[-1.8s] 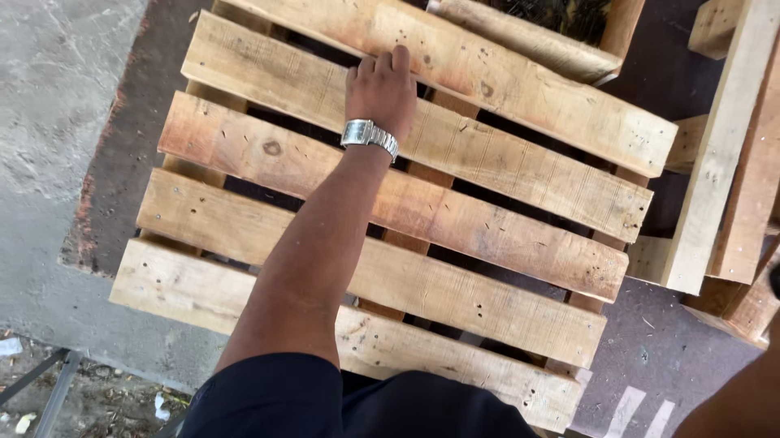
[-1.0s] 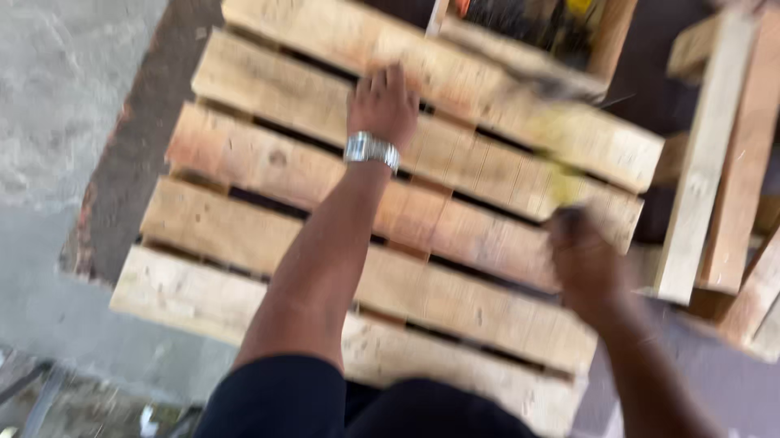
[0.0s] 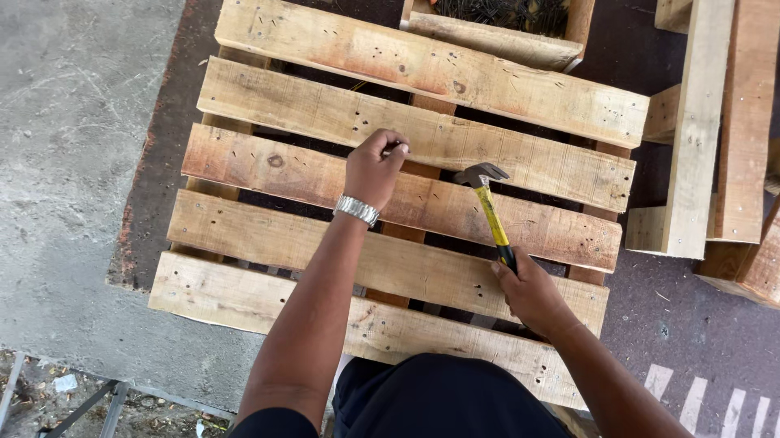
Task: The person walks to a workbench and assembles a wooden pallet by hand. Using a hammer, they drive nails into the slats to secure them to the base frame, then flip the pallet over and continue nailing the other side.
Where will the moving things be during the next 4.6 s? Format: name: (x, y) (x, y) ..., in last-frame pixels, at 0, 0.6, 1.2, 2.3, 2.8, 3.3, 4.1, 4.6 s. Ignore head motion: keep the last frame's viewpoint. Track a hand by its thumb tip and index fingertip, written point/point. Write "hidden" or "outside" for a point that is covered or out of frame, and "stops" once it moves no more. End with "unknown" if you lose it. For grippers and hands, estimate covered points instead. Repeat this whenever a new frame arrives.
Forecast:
yellow-handled claw hammer: (494, 219) (550, 153) (519, 140) (493, 157) (615, 157) (459, 180) (549, 200) (652, 223)
handful of nails: (390, 148) (372, 144) (392, 150) hidden (298, 283) hidden hidden hidden
left hand: (402, 147)/(403, 146) (387, 140)/(384, 140) (406, 145)/(403, 138) (350, 127)/(346, 122) (326, 129)/(322, 111) (324, 130)/(321, 110) (324, 131)/(322, 110) (315, 123)/(310, 113)
right hand: (496, 264)/(506, 277) (565, 220)/(561, 222) (522, 184)/(528, 197) (483, 211)/(494, 211) (528, 194)/(522, 211) (492, 213)/(494, 223) (621, 204)/(608, 182) (583, 195)/(572, 179)

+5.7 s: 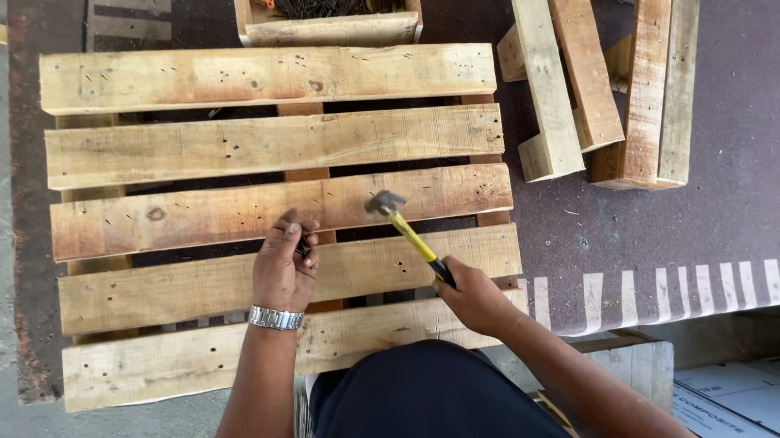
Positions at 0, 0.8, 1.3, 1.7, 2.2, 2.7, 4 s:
yellow-handled claw hammer: (416, 241) (413, 234) (377, 206) (390, 189) (505, 203) hidden (490, 236)
left hand: (295, 225)/(296, 216) (317, 184)/(314, 181) (322, 189)/(318, 186) (307, 191)/(304, 177) (223, 312)/(220, 290) (221, 310)/(215, 288) (238, 263)/(236, 257)
right hand: (436, 284)/(448, 289) (435, 275)/(447, 283) (397, 248)/(408, 251) (401, 244)/(411, 242) (461, 232)/(446, 209) (463, 224)/(447, 205) (387, 263)/(393, 267)

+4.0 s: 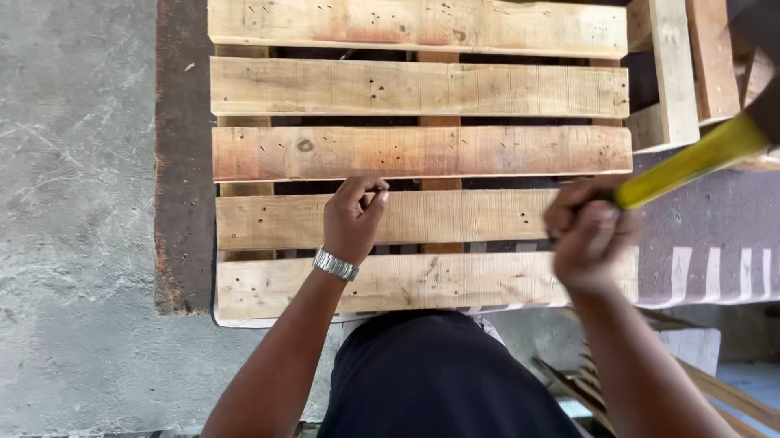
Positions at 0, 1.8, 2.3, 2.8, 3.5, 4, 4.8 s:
yellow-handled claw hammer: (689, 164) (560, 182) (679, 158) (761, 187) (479, 219) (486, 228) (521, 248)
handful of nails: hidden (344, 206) (358, 265) (360, 277) (351, 254) (412, 228) hidden
left hand: (387, 193)/(386, 187) (339, 214)/(344, 191) (354, 261)/(356, 235) (358, 265)/(368, 256) (361, 255)/(366, 245) (428, 234)/(430, 218) (466, 203)/(465, 199)
right hand: (563, 191)/(552, 201) (549, 248)/(544, 250) (604, 225)/(590, 229) (672, 227)/(631, 223) (486, 254)/(497, 266) (487, 270)/(500, 282) (512, 293)/(523, 307)

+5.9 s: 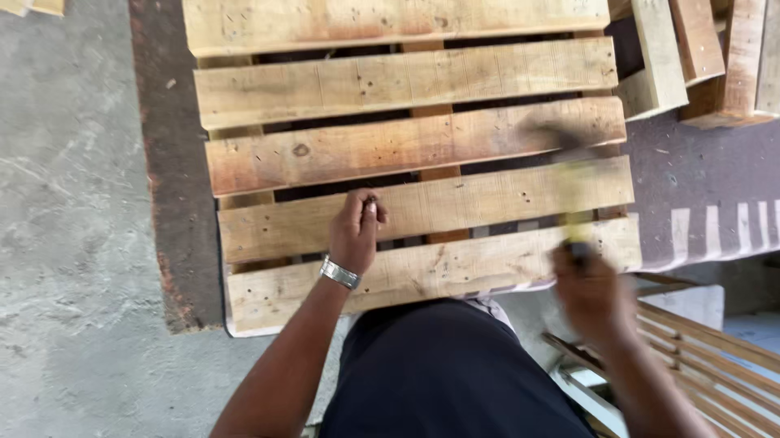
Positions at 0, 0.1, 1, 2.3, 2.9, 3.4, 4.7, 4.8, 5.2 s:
yellow-handled claw hammer: (575, 201) (762, 325) (749, 319) (565, 277) (558, 278) (490, 262) (704, 367) (485, 284) (486, 267)
handful of nails: (370, 204) (373, 206) (374, 214) (444, 218) hidden hidden hidden hidden hidden
left hand: (372, 204)/(377, 199) (374, 205)/(379, 201) (378, 214)/(378, 209) (448, 221)/(448, 219) (374, 182)/(375, 167) (378, 176)/(358, 139) (371, 172)/(359, 137) stops
right hand: (565, 268)/(565, 282) (582, 261)/(567, 286) (706, 306)/(651, 274) (538, 314)/(539, 325) (515, 301)/(511, 307) (511, 312)/(520, 330) (592, 315)/(583, 306) (521, 322)/(525, 316) (501, 307)/(514, 309)

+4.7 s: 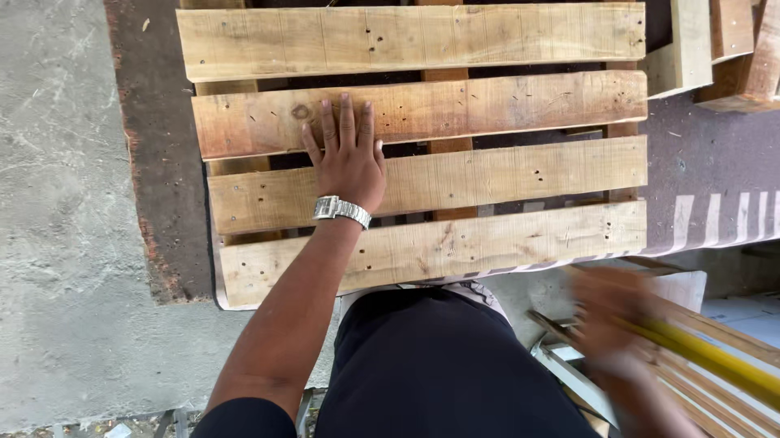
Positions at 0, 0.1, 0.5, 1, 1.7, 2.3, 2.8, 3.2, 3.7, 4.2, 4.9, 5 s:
wooden pallet: (429, 112) (429, 112) (429, 112) (429, 112) (429, 112) (445, 96) (531, 179) (588, 161) outside outside (506, 4) (500, 55)
yellow-handled claw hammer: (701, 353) (487, 263) (490, 246) (603, 213) (651, 202) stops
left hand: (379, 142)/(368, 102) (379, 144)/(368, 105) (375, 143)/(362, 104) (390, 175)/(364, 129) (424, 256)/(391, 233) (371, 244)/(362, 235) (441, 391)/(406, 369) outside/(656, 371) (272, 225)/(162, 224) (159, 126)/(117, 94) (214, 82)/(96, 66) (194, 110)/(71, 89)
right hand: (593, 298)/(585, 290) (521, 303)/(525, 296) (503, 287)/(515, 289) (597, 259)/(606, 262) (620, 224)/(624, 199) (606, 205)/(599, 181) (767, 241)/(709, 216) outside (650, 148)/(641, 127) outside (741, 66)/outside (733, 80)/outside

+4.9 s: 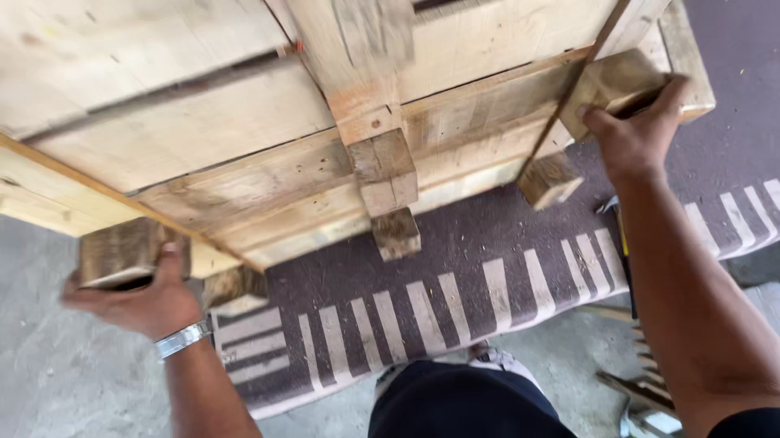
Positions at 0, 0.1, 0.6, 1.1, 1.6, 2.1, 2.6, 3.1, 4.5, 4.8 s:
wooden pallet: (360, 140) (367, 173) (384, 247) (369, 249) stops
yellow-handled claw hammer: (623, 243) (623, 243) (623, 243) (623, 243) (623, 243) (619, 252) (644, 216) (543, 169) (533, 176) (663, 69)
left hand: (171, 251)/(89, 266) (157, 275)/(68, 287) (228, 304)/(159, 312) (226, 301)/(169, 308) (230, 295)/(161, 300) (408, 314)/(371, 298) (412, 311)/(390, 300) (392, 320)/(365, 318) (384, 333)/(370, 333) (383, 337)/(372, 334)
right hand: (586, 114)/(648, 82) (587, 126)/(648, 93) (515, 192)/(554, 168) (505, 195)/(543, 172) (514, 201)/(550, 174) (619, 294)/(639, 285) (654, 253)/(650, 249) (571, 199)/(571, 203) (569, 190)/(574, 192) (638, 111)/(622, 131)

